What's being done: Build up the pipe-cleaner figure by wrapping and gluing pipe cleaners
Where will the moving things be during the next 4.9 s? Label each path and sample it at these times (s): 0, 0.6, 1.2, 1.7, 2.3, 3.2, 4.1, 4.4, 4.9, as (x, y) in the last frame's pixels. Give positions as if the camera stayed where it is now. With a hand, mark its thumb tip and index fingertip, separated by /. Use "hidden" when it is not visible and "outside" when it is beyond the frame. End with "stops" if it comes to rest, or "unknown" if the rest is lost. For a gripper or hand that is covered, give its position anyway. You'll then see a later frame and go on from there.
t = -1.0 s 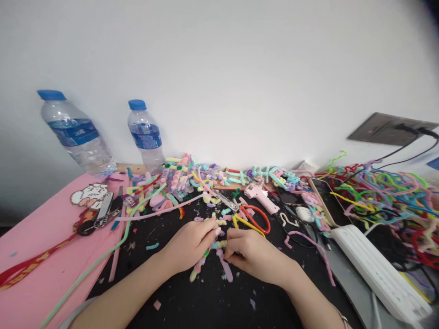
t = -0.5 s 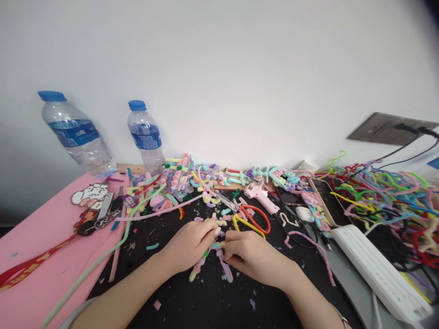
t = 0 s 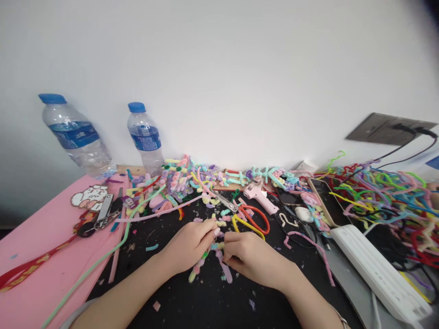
left hand: (216, 229)/(211, 241) (216, 229)/(211, 241) (216, 228)/(210, 242) (216, 229)/(210, 242) (208, 218)/(197, 234) (204, 208)/(205, 215) (199, 199)/(199, 205) (196, 196)/(195, 206) (212, 229)/(221, 227)
right hand: (228, 257)/(232, 267) (228, 256)/(228, 267) (252, 208)/(249, 212) (247, 216)/(243, 217) (245, 203)/(244, 212) (225, 179)/(215, 180) (245, 189)/(238, 191) (247, 174)/(245, 175) (249, 176)/(243, 172)

